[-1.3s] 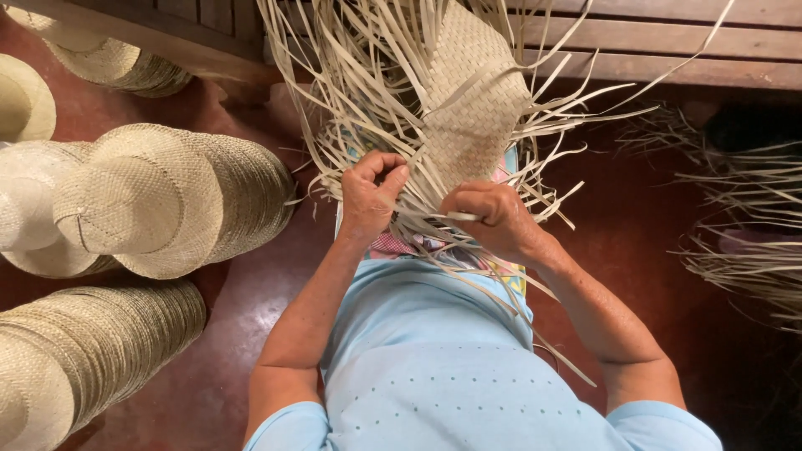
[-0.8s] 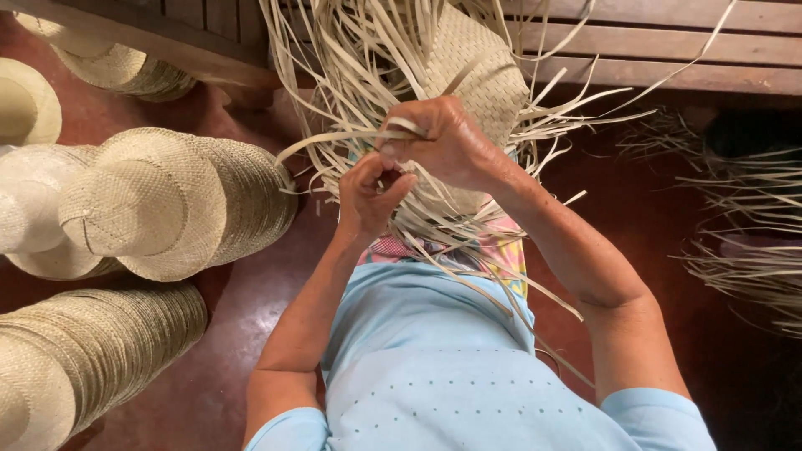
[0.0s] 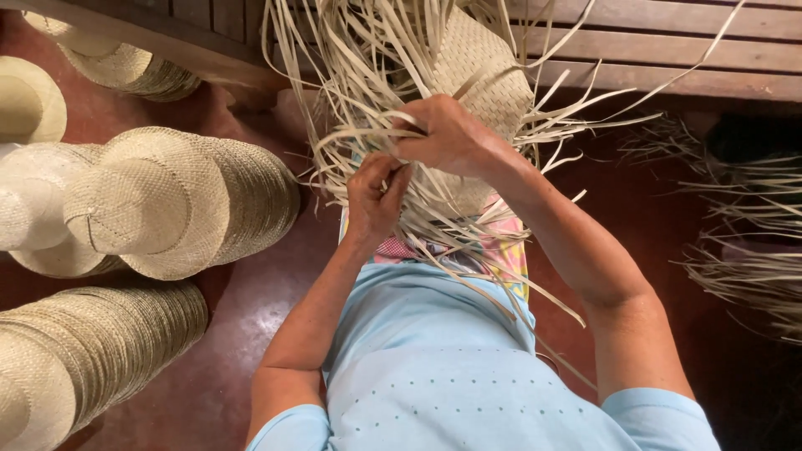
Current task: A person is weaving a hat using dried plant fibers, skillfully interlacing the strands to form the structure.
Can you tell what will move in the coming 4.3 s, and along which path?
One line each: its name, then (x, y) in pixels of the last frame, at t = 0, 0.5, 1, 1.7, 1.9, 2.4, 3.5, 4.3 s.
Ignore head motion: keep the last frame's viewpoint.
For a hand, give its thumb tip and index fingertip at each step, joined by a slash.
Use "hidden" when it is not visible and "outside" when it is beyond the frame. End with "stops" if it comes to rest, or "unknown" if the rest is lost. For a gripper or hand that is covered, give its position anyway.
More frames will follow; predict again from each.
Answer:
left hand: (411, 165)/(406, 176) (409, 168)/(400, 174) (421, 163)/(413, 171) (419, 166)/(406, 188) (414, 163)/(400, 186) (411, 164)/(396, 193) (427, 160)/(423, 172) (432, 163)/(401, 189)
right hand: (402, 155)/(396, 149) (406, 160)/(401, 146) (426, 217)/(425, 208) (436, 190)/(450, 196) (445, 189)/(439, 191) (408, 165)/(429, 171) (442, 197)/(449, 186) (451, 169)/(429, 166)

